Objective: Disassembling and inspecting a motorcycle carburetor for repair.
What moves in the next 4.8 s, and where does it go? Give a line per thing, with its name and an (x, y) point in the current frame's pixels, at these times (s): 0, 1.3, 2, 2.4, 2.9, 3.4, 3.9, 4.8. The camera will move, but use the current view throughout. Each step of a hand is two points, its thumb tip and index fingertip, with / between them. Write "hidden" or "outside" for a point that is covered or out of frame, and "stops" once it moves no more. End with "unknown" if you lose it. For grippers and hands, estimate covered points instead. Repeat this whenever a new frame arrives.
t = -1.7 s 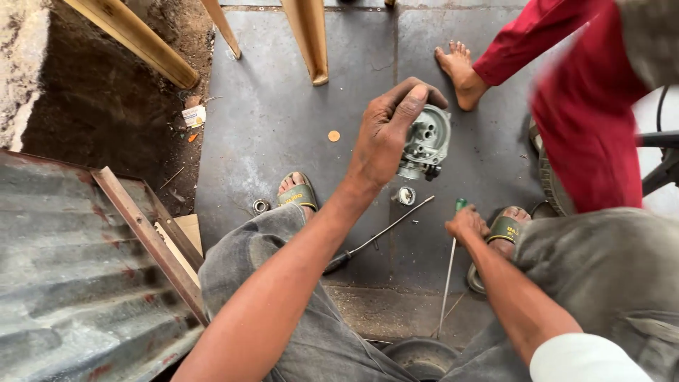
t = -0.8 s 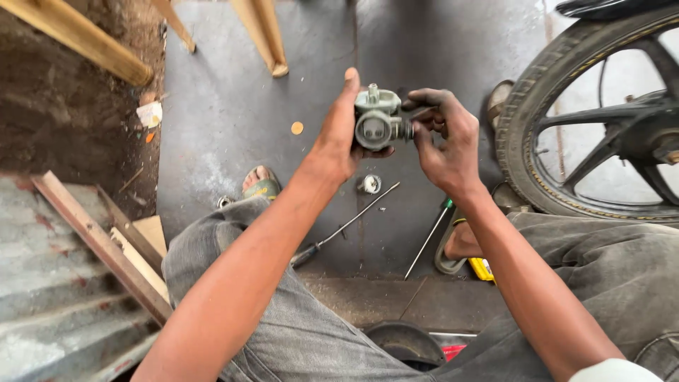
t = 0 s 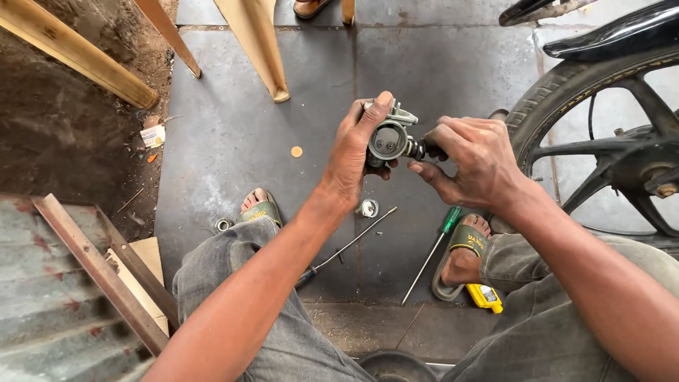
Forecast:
silver carburetor body: (390, 136) (390, 135) (382, 141) (379, 141) (384, 136) (404, 152) (414, 181) (423, 182)
left hand: (382, 95)/(391, 116) (376, 99)/(387, 114) (356, 101)/(375, 108) (349, 105)/(367, 111) (370, 109)/(366, 113) (387, 137)/(387, 128) (395, 140)/(430, 138) (428, 149)/(430, 154)
right hand: (411, 166)/(434, 148) (404, 164)/(425, 150) (397, 174)/(418, 158) (394, 178)/(408, 154) (398, 140)/(402, 143) (418, 138)/(429, 139) (444, 182)/(436, 140) (457, 198)/(453, 154)

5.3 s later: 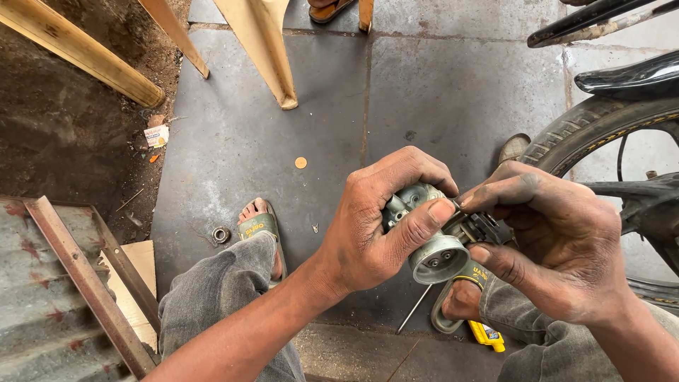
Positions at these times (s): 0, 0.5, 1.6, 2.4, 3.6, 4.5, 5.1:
silver carburetor body: (435, 233) (435, 230) (432, 226) (431, 218) (332, 134) (351, 158) (353, 158)
left hand: (447, 208)/(443, 204) (442, 197)/(446, 199) (433, 189)/(448, 196) (438, 178)/(435, 190) (333, 115)/(318, 88) (370, 198)/(342, 124) (367, 197)/(351, 126)
right hand: (472, 250)/(469, 205) (471, 249)/(471, 203) (462, 247)/(463, 198) (459, 232)/(457, 188) (374, 126)/(378, 114) (392, 214)/(400, 204) (376, 187)/(382, 180)

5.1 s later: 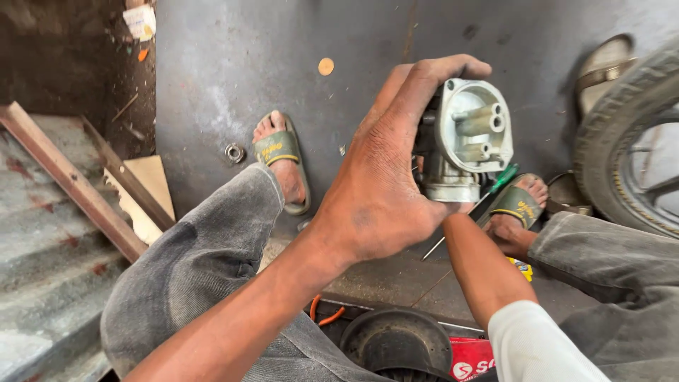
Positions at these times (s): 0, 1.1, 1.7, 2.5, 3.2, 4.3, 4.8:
silver carburetor body: (465, 138) (545, 184) (566, 180) (525, 193) (523, 188) (520, 187) (506, 189)
long brass jet tube: hidden outside (639, 159) (571, 195) hidden hidden (544, 166)
left hand: (472, 203)/(479, 77) (560, 237)/(604, 113) (561, 221)/(645, 90) (483, 208)/(576, 126) (488, 213)/(544, 124) (496, 223)/(547, 126) (491, 219)/(544, 131)
right hand: (423, 128)/(431, 120) outside (663, 163)/outside (570, 194)/(627, 178) (546, 166)/(572, 158) (546, 140)/(556, 168) (555, 156)/(573, 174)

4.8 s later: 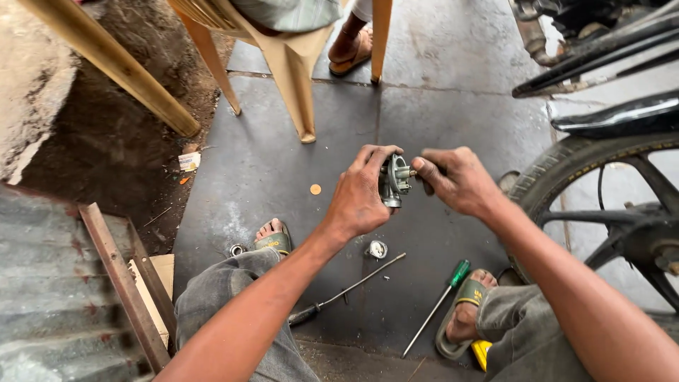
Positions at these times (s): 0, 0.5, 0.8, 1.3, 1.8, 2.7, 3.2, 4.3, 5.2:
silver carburetor body: (394, 179) (395, 184) (396, 199) (394, 203) (386, 191) (385, 176) (388, 152) (411, 167) (417, 172)
long brass jet tube: (412, 173) (409, 175) (412, 192) (410, 197) (400, 182) (399, 166) (394, 130) (410, 131) (411, 142)
small brass needle screw with spring: hidden hidden hidden hidden hidden hidden (418, 202) (462, 194) (440, 190)
left hand: (393, 199)/(398, 150) (386, 203)/(400, 160) (385, 211)/(396, 173) (386, 221)/(392, 179) (391, 207)/(381, 166) (391, 198)/(382, 152) (405, 172)/(384, 131) (390, 151)/(420, 137) (392, 149)/(426, 128)
right hand: (412, 166)/(427, 178) (407, 173)/(421, 195) (426, 176)/(427, 200) (441, 273)/(443, 266) (393, 244)/(401, 235) (386, 234)/(385, 228) (425, 202)/(425, 193) (465, 204)/(471, 192) (441, 201)/(446, 192)

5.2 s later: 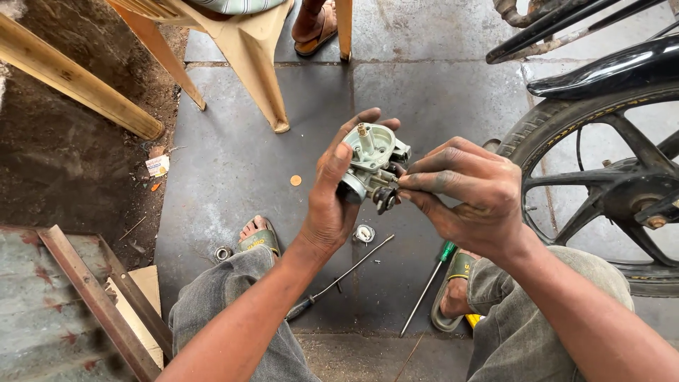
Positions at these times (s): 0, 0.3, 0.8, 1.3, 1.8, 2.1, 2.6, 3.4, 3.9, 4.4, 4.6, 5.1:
silver carburetor body: (372, 162) (370, 163) (376, 164) (377, 163) (378, 164) (379, 164) (381, 159) (371, 154) (364, 162) (367, 147) (379, 151) (387, 144)
long brass jet tube: (362, 131) (366, 136) (377, 140) (378, 140) (380, 140) (379, 138) (380, 132) (363, 118) (349, 123) (340, 117) (365, 117) (381, 107)
small brass needle screw with spring: (398, 180) (400, 180) (408, 181) hidden hidden hidden (410, 174) (426, 164) (413, 182) (426, 150) (414, 161) (443, 117)
left hand: (338, 142)/(379, 112) (352, 155)/(371, 111) (376, 170)/(373, 115) (377, 170)/(373, 117) (377, 168)/(377, 118) (378, 167)/(374, 118) (374, 153)/(374, 116) (330, 118)/(369, 107) (319, 115)/(390, 111) (325, 122)/(355, 113) (343, 123)/(360, 122) (351, 136)/(358, 122)
right hand: (401, 192)/(404, 183) (399, 190)/(410, 177) (411, 170)/(417, 196) (411, 171)/(415, 202) (409, 176)/(414, 199) (414, 167)/(401, 192) (417, 158)/(412, 181) (438, 165)/(436, 165) (422, 189)/(426, 182) (428, 162)/(430, 160) (421, 163)/(422, 160) (446, 128)/(442, 124)

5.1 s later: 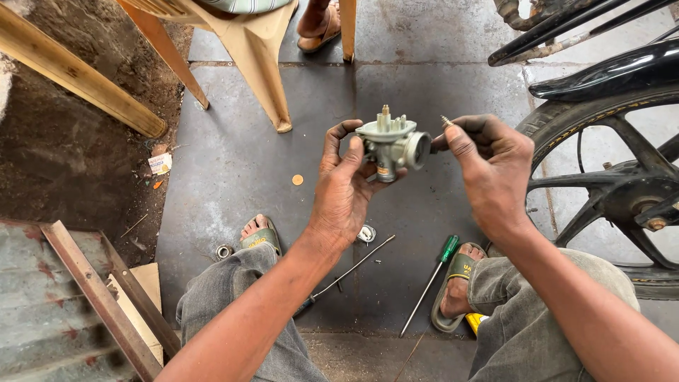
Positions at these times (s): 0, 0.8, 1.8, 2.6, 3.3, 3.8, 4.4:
long brass jet tube: (385, 110) (381, 120) (379, 127) (382, 132) (383, 131) (376, 140) (373, 155)
small brass needle screw with spring: (447, 121) (445, 123) (405, 165) (403, 168) (401, 167) hidden hidden
left hand: (356, 138)/(362, 125) (374, 144)/(397, 134) (383, 145)/(378, 115) (393, 163)/(376, 111) (391, 156)/(376, 112) (403, 166)/(380, 108) (404, 176)/(379, 122)
right hand: (449, 131)/(446, 127) (449, 132)/(445, 126) (407, 174)/(408, 162) (405, 173)/(400, 172) (400, 176)/(401, 166) (407, 168)/(403, 170) (412, 158)/(407, 170)

